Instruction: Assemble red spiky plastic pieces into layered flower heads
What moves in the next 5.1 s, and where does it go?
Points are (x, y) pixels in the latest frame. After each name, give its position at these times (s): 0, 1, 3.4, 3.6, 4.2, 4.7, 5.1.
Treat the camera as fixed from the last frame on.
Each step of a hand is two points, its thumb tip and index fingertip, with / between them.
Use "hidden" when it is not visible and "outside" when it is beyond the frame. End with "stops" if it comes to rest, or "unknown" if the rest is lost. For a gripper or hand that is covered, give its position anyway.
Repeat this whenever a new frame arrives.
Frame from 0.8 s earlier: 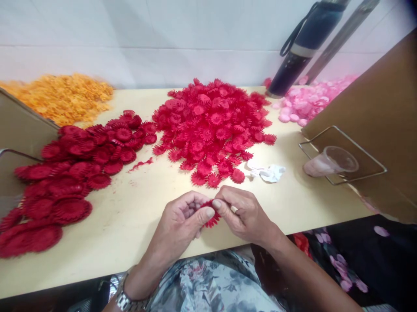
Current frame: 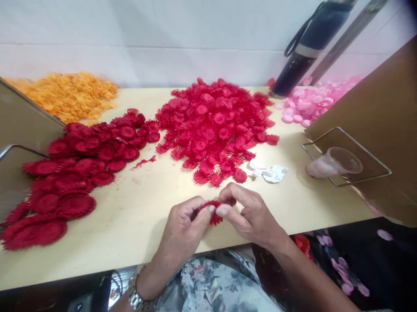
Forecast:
red spiky flower stack: (214, 212) (218, 227) hidden (227, 190) (214, 193) (198, 196) (195, 194)
left hand: (211, 206)/(209, 224) (221, 217)/(214, 231) unknown
right hand: (219, 204)/(224, 210) (220, 205)/(228, 223) (337, 157)/(331, 155) (331, 160)/(326, 157) (212, 220)/(206, 199) (212, 221)/(200, 208) (197, 226)/(188, 204)

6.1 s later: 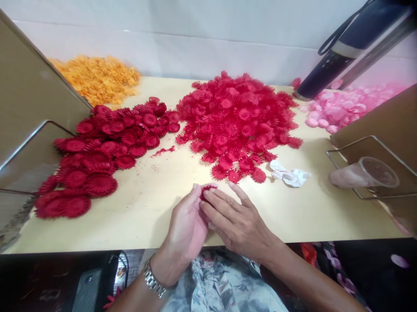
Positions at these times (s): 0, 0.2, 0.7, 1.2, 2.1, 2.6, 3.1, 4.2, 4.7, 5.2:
red spiky flower stack: (208, 192) (207, 193) (203, 204) (207, 205) (207, 188) hidden hidden hidden hidden (201, 184)
left hand: (202, 185)/(213, 187) (206, 188)/(209, 186) (213, 197)/(211, 199) (214, 201)/(213, 191) (207, 179)/(215, 174) (183, 160)/(195, 137) (164, 153)/(186, 128) (129, 162)/(164, 119) (136, 160)/(171, 124) (199, 179)/(198, 165)
right hand: (214, 220)/(201, 207) (218, 223)/(204, 213) (228, 214)/(216, 205) (212, 205)/(213, 205) (214, 190)/(214, 192) (198, 148)/(184, 128) (216, 156)/(208, 124) (211, 170)/(202, 125) (200, 169)/(198, 120) (227, 128)/(212, 112)

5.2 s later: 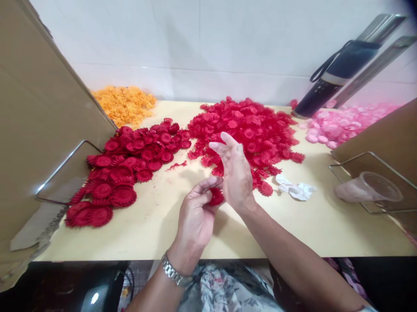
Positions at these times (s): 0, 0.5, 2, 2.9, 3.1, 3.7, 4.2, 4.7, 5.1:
red spiky flower stack: (216, 196) (213, 199) (213, 218) (217, 216) (214, 215) (218, 220) (217, 214) (223, 216) (192, 211)
left hand: (214, 191)/(213, 178) (208, 190)/(210, 175) (211, 200)/(209, 221) (217, 214)/(220, 222) (215, 213)/(219, 220) (218, 216)/(220, 228) (216, 211)/(216, 224) (222, 214)/(224, 224) (199, 207)/(201, 215)
right hand: (239, 148)/(226, 134) (212, 199)/(213, 199) (217, 214)/(219, 214) (223, 207)/(224, 217) (218, 211)/(220, 216) (221, 208)/(227, 218) (221, 207)/(222, 216) (227, 210)/(229, 215) (251, 182)/(251, 188)

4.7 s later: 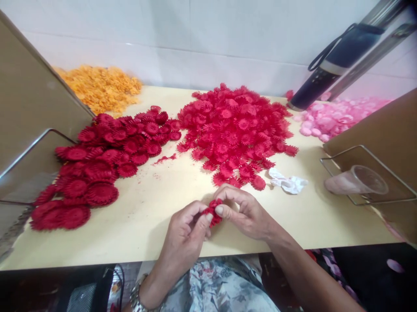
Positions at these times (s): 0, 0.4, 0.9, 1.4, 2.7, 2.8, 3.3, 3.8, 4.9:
red spiky flower stack: (212, 214) (178, 210) (192, 206) (195, 206) (204, 202) (207, 217) (197, 206) (203, 211) (207, 215)
red spiky flower piece: hidden (247, 174) (240, 176) (239, 182) (228, 196) (229, 196) (219, 203) (220, 207) (226, 207)
left hand: (211, 212)/(213, 222) (185, 206)/(188, 214) (189, 202)/(191, 211) (200, 205)/(199, 207) (215, 198)/(216, 206) (213, 194)/(216, 212) (211, 199)/(214, 208) (211, 205)/(217, 209) (222, 211)/(225, 214)
right hand: (217, 207)/(219, 213) (243, 177)/(243, 183) (235, 178)/(234, 181) (230, 184)/(241, 191) (223, 199)/(232, 206) (224, 199)/(228, 205) (223, 206)/(221, 187) (222, 205)/(221, 206) (225, 201)/(233, 218)

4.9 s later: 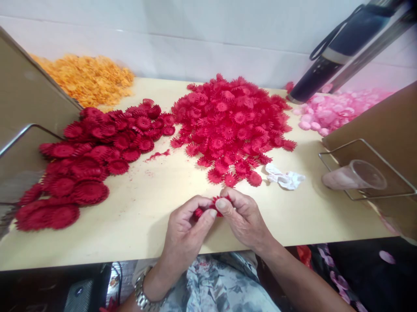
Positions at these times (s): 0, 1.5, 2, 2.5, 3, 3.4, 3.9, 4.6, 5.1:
red spiky flower stack: (199, 213) (199, 216) (197, 214) (191, 214) (190, 220) (199, 222) (190, 219) (193, 223) (193, 224)
red spiky flower piece: (218, 205) (215, 208) (213, 207) (213, 208) (216, 210) (216, 213) (208, 213) stops
left hand: (214, 209)/(218, 212) (216, 211)/(213, 214) (212, 210)/(212, 215) (207, 210)/(207, 213) (204, 215)/(210, 210) (210, 216)/(219, 218) (203, 214)/(210, 220) (203, 215)/(211, 227) (204, 215)/(211, 227)
right hand: (217, 199)/(226, 216) (219, 207)/(214, 210) (216, 206)/(213, 209) (215, 207)/(218, 212) (218, 204)/(223, 219) (214, 209)/(224, 226) (216, 213)/(212, 219) (216, 219)/(211, 219) (216, 219)/(210, 219)

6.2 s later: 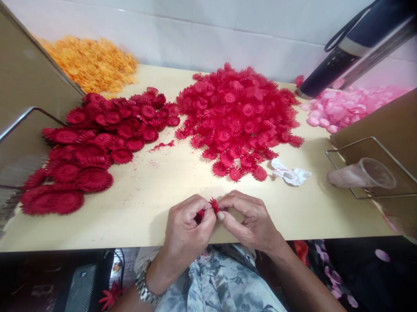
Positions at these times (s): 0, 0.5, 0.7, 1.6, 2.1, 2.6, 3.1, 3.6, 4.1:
red spiky flower stack: (199, 216) (201, 216) (201, 216) (192, 208) (196, 195) (198, 201) (200, 206) (177, 190) (180, 181)
red spiky flower piece: (214, 206) (215, 207) (215, 207) (216, 206) (215, 195) (217, 200) (217, 205) (268, 178) (257, 167)
left hand: (208, 209)/(212, 225) (210, 209)/(213, 224) (210, 209)/(213, 225) (202, 204)/(207, 214) (208, 195)/(209, 198) (213, 200)/(214, 203) (211, 204)/(215, 215) (193, 185)/(194, 192) (197, 174)/(198, 181)
right hand: (220, 214)/(216, 213) (220, 214)/(215, 214) (221, 213)/(215, 214) (229, 205)/(226, 213) (230, 197)/(225, 203) (230, 200)/(225, 207) (225, 202)/(224, 211) (272, 173)/(267, 182) (249, 166)/(243, 169)

